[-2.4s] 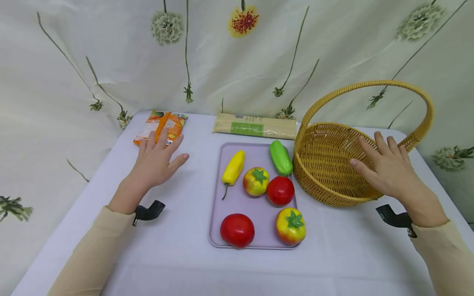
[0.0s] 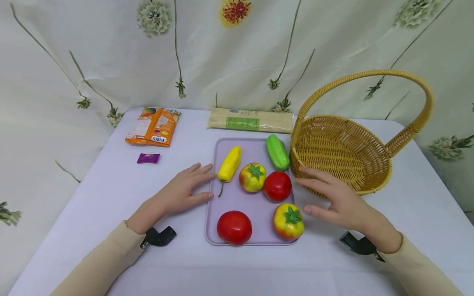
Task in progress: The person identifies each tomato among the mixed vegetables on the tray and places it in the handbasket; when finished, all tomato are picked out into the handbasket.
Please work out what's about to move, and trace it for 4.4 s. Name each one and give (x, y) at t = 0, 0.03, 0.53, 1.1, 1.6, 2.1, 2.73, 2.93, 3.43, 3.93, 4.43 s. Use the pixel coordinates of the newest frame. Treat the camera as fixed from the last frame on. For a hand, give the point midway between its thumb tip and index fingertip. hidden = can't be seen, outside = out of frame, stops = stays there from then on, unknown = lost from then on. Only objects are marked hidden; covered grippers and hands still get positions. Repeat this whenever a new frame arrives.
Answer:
yellow-red tomato with green calyx: (288, 221) (288, 221) (288, 221) (289, 224) (288, 224) (287, 224) (287, 224) (290, 219) (311, 187) (317, 161) (320, 151)
right hand: (289, 195) (287, 197) (275, 219) (273, 228) (272, 229) (270, 230) (270, 228) (275, 224) (298, 190) (305, 157) (308, 144)

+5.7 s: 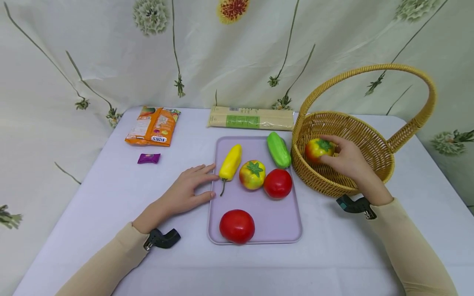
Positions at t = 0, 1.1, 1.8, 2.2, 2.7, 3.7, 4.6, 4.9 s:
right hand: (309, 147) (309, 149) (306, 149) (306, 148) (307, 144) (278, 173) (265, 186) (266, 185)

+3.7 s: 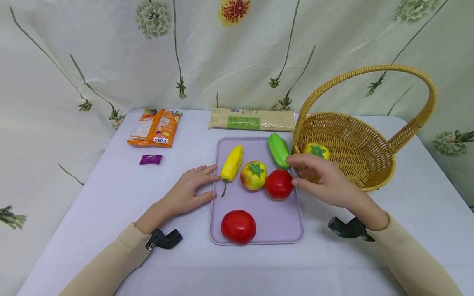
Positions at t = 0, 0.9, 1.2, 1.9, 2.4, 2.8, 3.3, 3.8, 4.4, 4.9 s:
red-bottomed tomato with yellow top: (279, 184) (279, 185) (279, 185) (282, 189) (283, 192) (283, 192) (280, 195) (282, 202) (283, 196) (284, 195)
right hand: (279, 173) (266, 186) (267, 185) (271, 189) (269, 191) (270, 195) (263, 190) (270, 201) stops

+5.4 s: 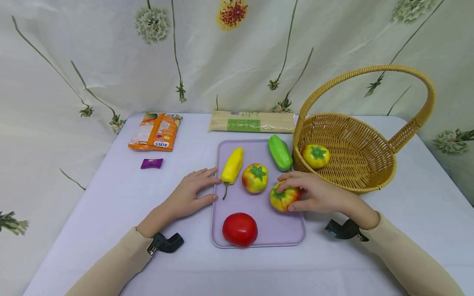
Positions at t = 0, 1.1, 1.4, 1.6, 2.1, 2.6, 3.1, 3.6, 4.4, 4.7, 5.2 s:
red-bottomed tomato with yellow top: (285, 197) (342, 159) (347, 154) (346, 152) (343, 151) (340, 151) stops
right hand: (274, 201) (331, 160) (336, 153) (336, 150) (332, 149) (331, 149) (329, 152) (329, 153) (332, 152) stops

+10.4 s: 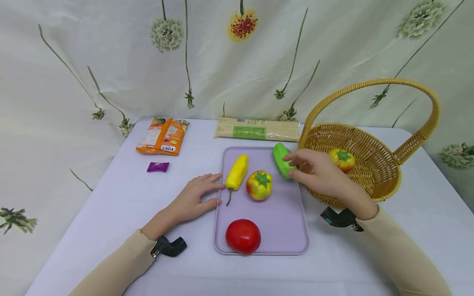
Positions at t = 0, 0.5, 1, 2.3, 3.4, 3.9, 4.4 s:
yellow-red tomato with green calyx: (259, 186) (259, 186) (260, 185) (257, 186) (260, 181) (276, 170) (315, 169)
right hand: (276, 167) (255, 178) (251, 186) (248, 189) (249, 183) (265, 172) (304, 172)

